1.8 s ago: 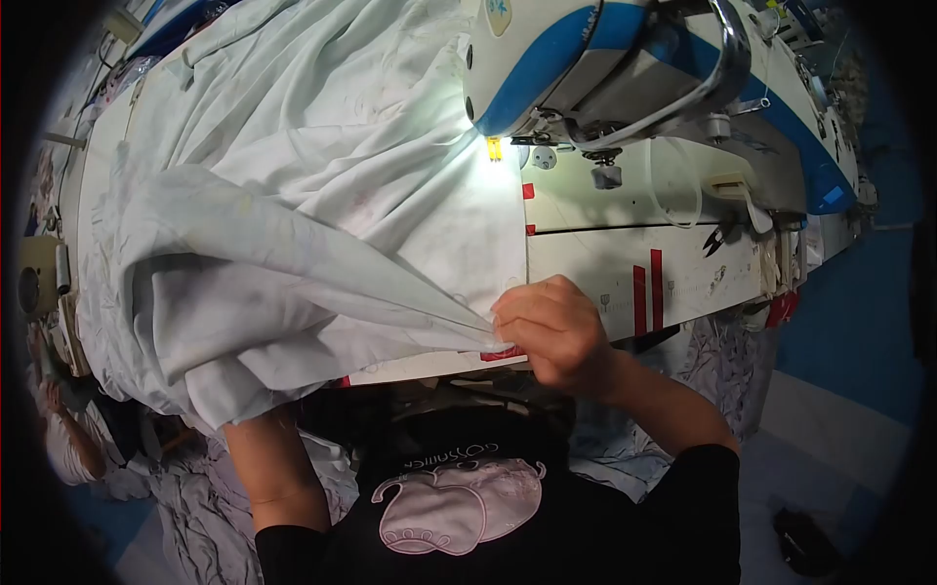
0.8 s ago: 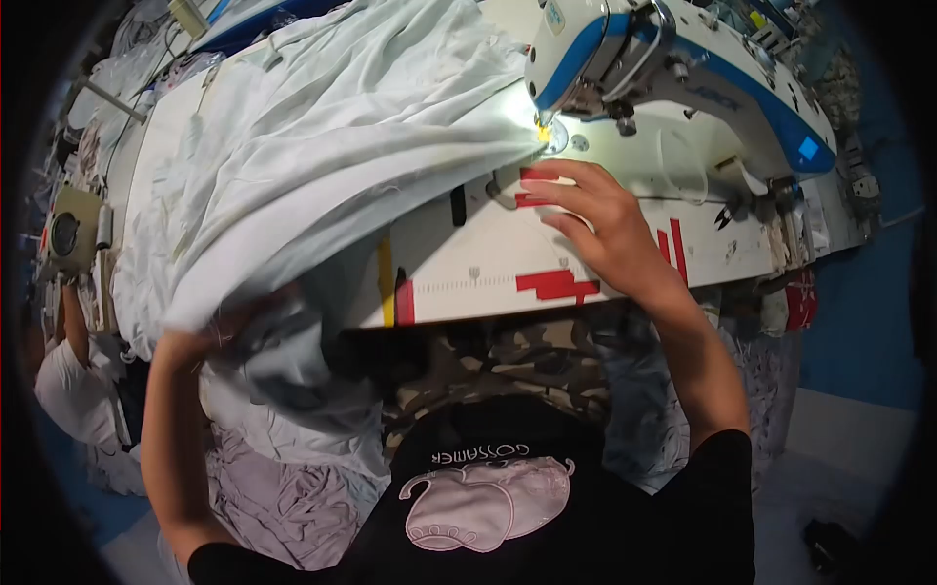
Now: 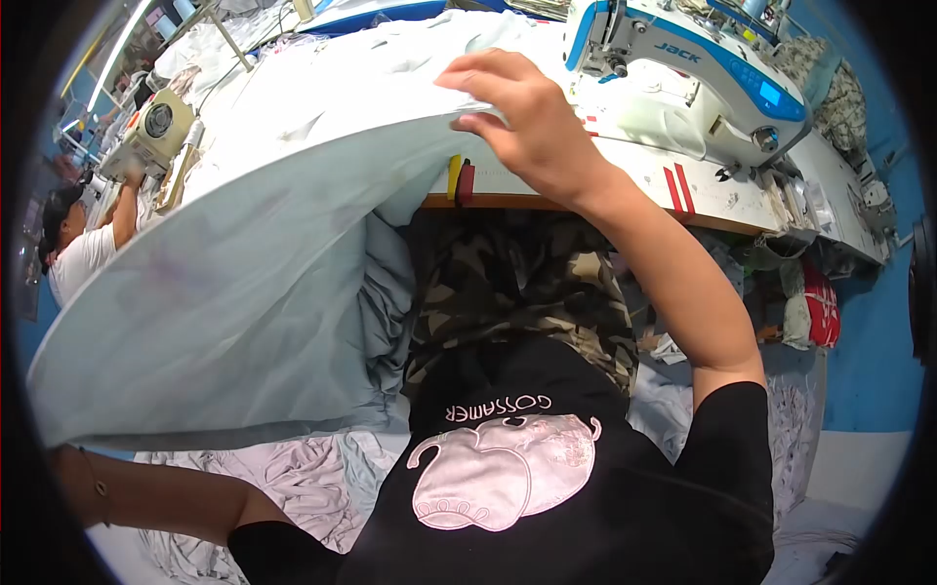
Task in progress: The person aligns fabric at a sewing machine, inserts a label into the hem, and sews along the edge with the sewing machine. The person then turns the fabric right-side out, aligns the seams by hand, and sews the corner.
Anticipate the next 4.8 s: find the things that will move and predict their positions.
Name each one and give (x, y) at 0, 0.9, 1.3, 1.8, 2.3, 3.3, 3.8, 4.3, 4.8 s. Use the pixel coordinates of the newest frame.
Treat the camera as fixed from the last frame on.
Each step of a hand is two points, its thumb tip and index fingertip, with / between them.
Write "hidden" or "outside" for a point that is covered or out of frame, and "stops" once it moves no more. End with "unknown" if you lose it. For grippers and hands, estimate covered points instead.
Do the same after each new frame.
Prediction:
large pale floral fabric cover: (271, 234) (464, 110) (486, 96) (475, 97) (457, 90) (442, 138) (467, 103) (484, 85) (468, 86)
right hand: (462, 103)/(456, 92) (594, 260)/(593, 254) (602, 207)/(595, 198) (594, 155)/(584, 146) (588, 120)/(581, 113) (579, 266)/(578, 260) (594, 246)/(589, 238) (595, 180)/(589, 174) (592, 150)/(584, 141)

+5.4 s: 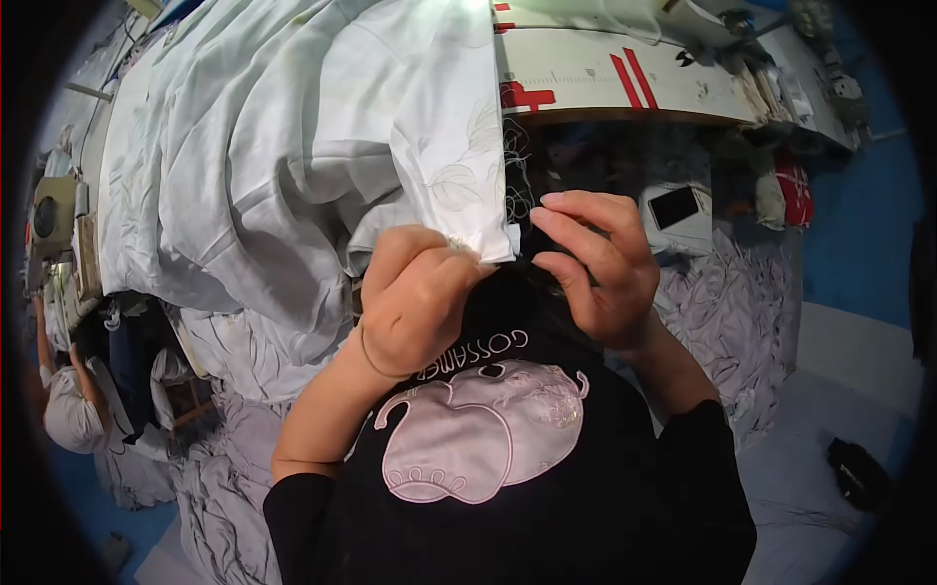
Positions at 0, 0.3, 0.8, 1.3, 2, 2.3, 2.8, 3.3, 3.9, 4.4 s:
large pale floral fabric cover: (307, 154) (313, 137) (334, 125) (325, 133) (337, 167) (337, 161) (327, 115) (315, 85) (292, 99) (292, 99)
left hand: (470, 267)/(478, 261) (520, 264)/(529, 266) (256, 160)/(248, 158) (227, 92)/(217, 96) (225, 50)/(225, 40) (225, 51)/(225, 40) (237, 9)/outside outside (313, 28)/(331, 6) (318, 22)/(335, 3)
right hand: (544, 253)/(541, 219) (559, 264)/(545, 256) (556, 259)/(554, 256) (549, 192)/(549, 183) (548, 148)/(538, 132) (548, 146)/(538, 131) (542, 145)/(536, 127) (576, 79)/(568, 51) (809, 83)/(808, 86) (773, 100)/(777, 106)

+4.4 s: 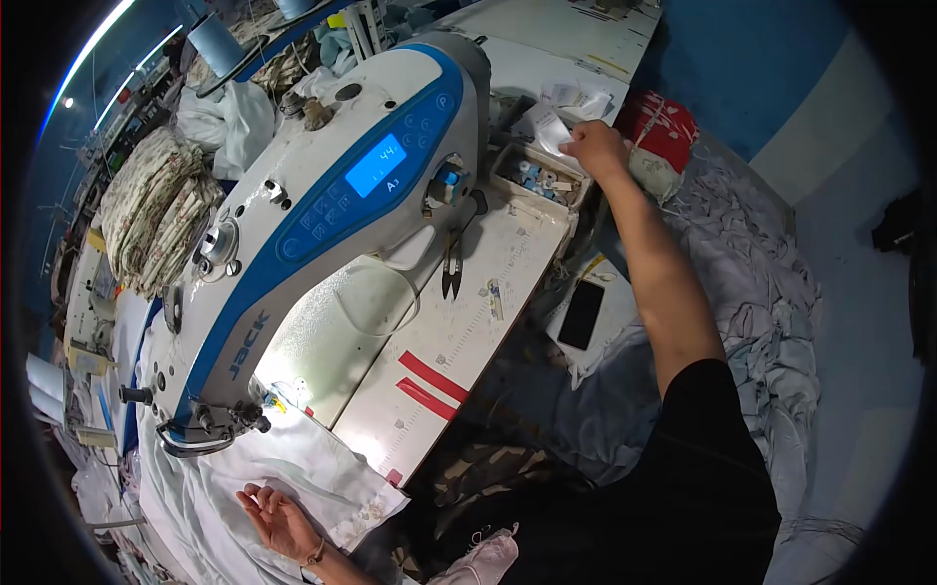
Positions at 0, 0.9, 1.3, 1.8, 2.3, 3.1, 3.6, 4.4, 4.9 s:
large pale floral fabric cover: (263, 475) (263, 475) (263, 475) (263, 475) (263, 475) (272, 485) (253, 495) (240, 500) (235, 496)
white printed care label: (553, 135) (504, 198) (318, 500) (319, 536) (321, 536) (307, 526) (282, 452) (287, 414) (274, 430)
left hand: (245, 508)/(236, 487) (253, 517)/(243, 495) (324, 518)/(326, 491) (312, 529)/(325, 524) (326, 537)/(322, 525) (305, 535)/(301, 541) (276, 454)/(273, 459) (274, 426)/(274, 429) (283, 446)/(263, 436)
right hand: (563, 150)/(571, 146) (536, 196)/(536, 206) (349, 495)/(363, 508) (349, 527)/(353, 522) (328, 522)/(309, 499) (367, 499)/(349, 498) (370, 506)/(352, 501) (326, 443)/(307, 440) (318, 399)/(289, 418)

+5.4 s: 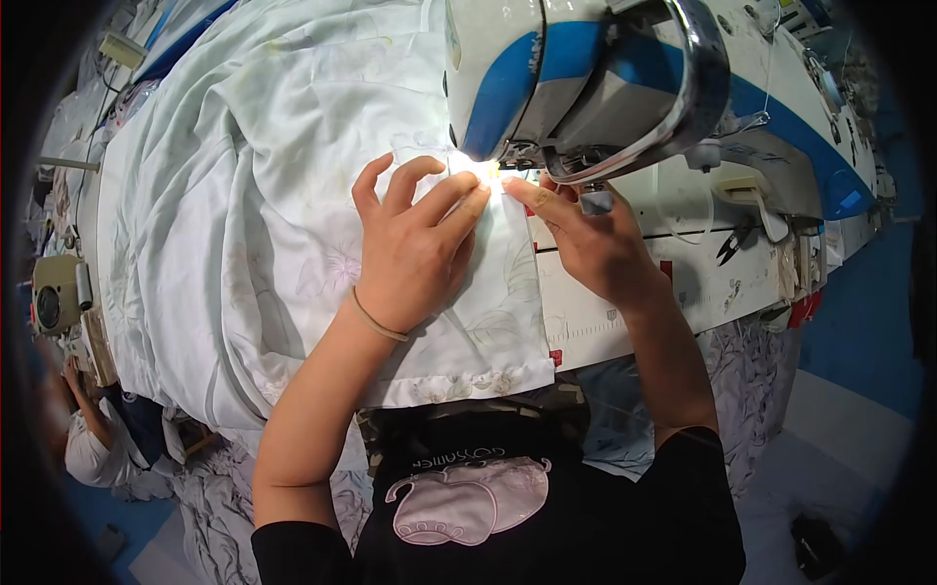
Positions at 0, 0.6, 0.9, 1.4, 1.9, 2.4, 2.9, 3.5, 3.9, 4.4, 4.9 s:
large pale floral fabric cover: (293, 219) (279, 220) (262, 300) (261, 291) (268, 238) (268, 245) (264, 246) (263, 252) (224, 290) (285, 243) (291, 242)
white printed care label: (490, 183) (472, 154) (462, 140) stops
left hand: (461, 223)/(484, 197) (449, 197)/(476, 170) (419, 275)/(435, 243) (295, 402)/(281, 382) (220, 365)/(221, 360) (213, 371)/(215, 364) (213, 379)/(214, 370) (203, 367)/(209, 371) (206, 375)/(211, 378) (199, 369)/(207, 372) (218, 387)/(221, 387)
right hand: (551, 211)/(516, 189) (547, 354)/(534, 337) (536, 361)/(528, 350) (558, 329)/(537, 312) (547, 296)/(548, 272) (540, 316)/(535, 293) (551, 311)/(558, 308) (570, 300)/(579, 300) (563, 297)/(566, 270) (554, 320)/(558, 303) (549, 368)/(551, 378)

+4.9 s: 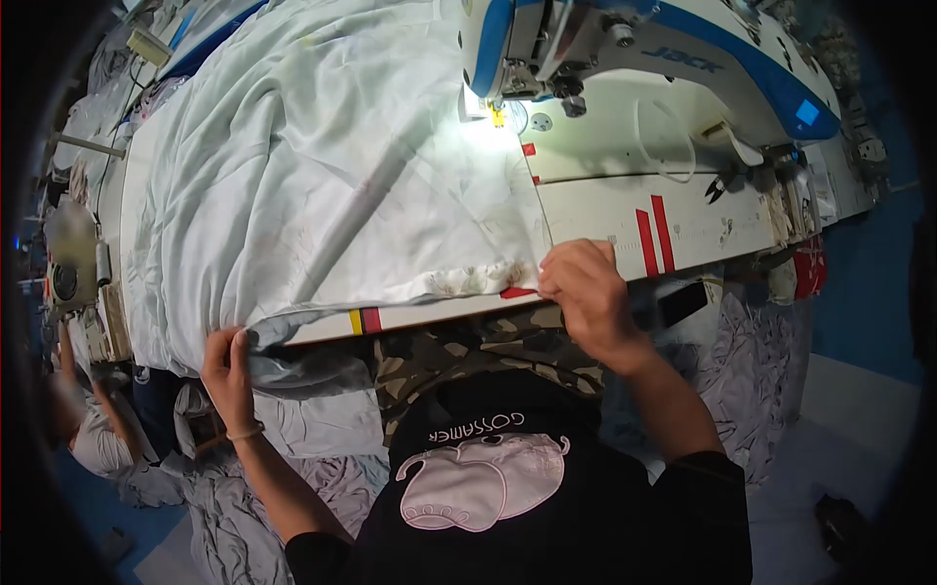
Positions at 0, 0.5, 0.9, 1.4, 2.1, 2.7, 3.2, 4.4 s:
large pale floral fabric cover: (322, 190) (338, 164) (336, 158) (331, 141) (328, 114) (340, 100) (329, 92) (319, 98)
left hand: (237, 333)/(240, 335) (257, 281)/(251, 277) (248, 228)/(242, 219) (242, 190)/(237, 174) (311, 83)/(300, 63) (476, 213)/(491, 151) (478, 200)/(498, 179) (494, 205)/(496, 138)
right hand: (558, 287)/(559, 289) (546, 275)/(549, 278) (539, 239)/(540, 241) (532, 201)/(533, 200) (526, 166)/(526, 167) (638, 159)/(644, 135) (524, 190)/(519, 174) (541, 150)/(532, 131)

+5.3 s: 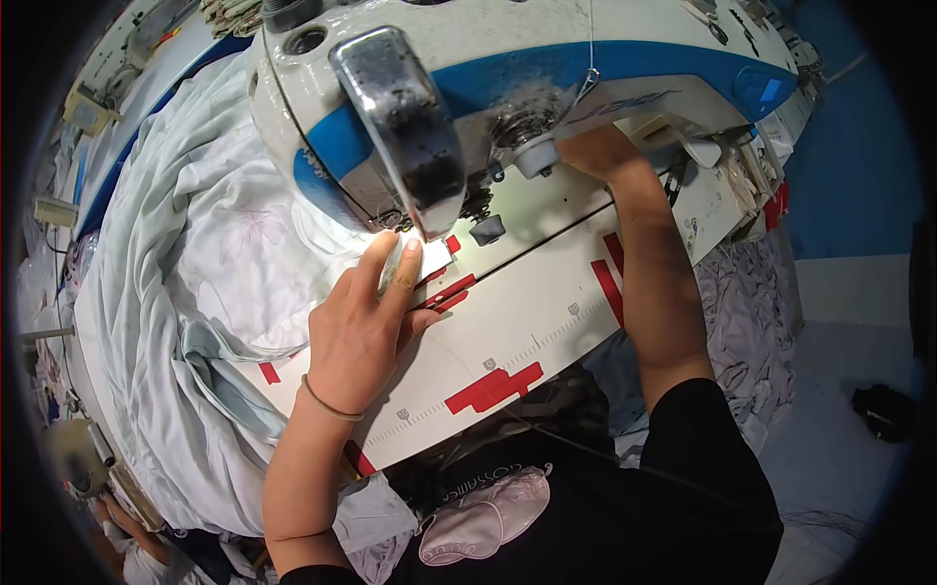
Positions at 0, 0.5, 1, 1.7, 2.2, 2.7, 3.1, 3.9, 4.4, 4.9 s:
large pale floral fabric cover: (212, 271) (212, 272) (211, 273) (202, 281) (206, 280) (204, 280) (209, 295) (294, 436) (348, 460) (359, 453)
left hand: (431, 318)/(417, 244) (437, 329)/(414, 257) (436, 324)/(411, 252) (438, 330)/(414, 256) (430, 315)/(407, 241) (431, 314)/(410, 239) (194, 233)/(174, 195) (294, 435)/(249, 399) (251, 460)/(218, 433) (225, 429)/(206, 407)
right hand: (516, 151)/(518, 123) (520, 151)/(521, 120) (536, 138)/(540, 134) (485, 200)/(487, 178) (492, 181)/(495, 160) (499, 160)/(497, 143) (462, 396)/(429, 392) (479, 492)/(448, 469) (530, 475)/(514, 466) (545, 475)/(541, 450)

